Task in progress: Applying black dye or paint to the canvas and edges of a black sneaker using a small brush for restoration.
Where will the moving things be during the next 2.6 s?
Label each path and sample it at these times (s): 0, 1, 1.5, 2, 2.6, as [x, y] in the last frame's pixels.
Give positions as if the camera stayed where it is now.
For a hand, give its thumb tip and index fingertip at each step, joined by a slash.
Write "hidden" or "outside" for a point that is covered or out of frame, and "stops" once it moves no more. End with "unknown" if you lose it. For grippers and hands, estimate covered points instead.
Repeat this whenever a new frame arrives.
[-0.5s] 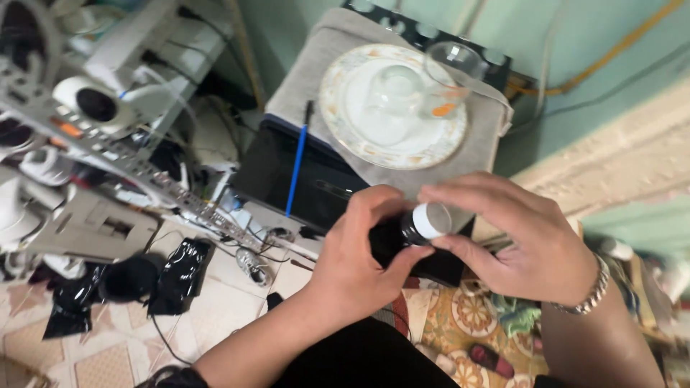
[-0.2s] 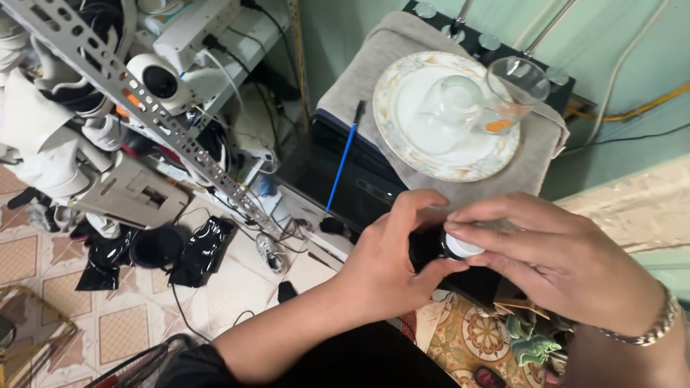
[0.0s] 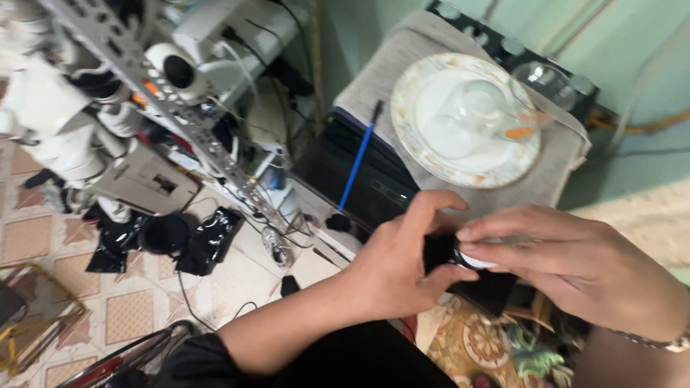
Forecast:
small black dye bottle with white cap: [470, 254] [504, 184] [497, 164] [129, 32] outside
left hand: [467, 273]/[457, 201] [462, 218]/[453, 169] [460, 174]/[453, 142] [179, 58]/[65, 6] outside
right hand: [505, 272]/[474, 246] [508, 173]/[526, 145] unknown

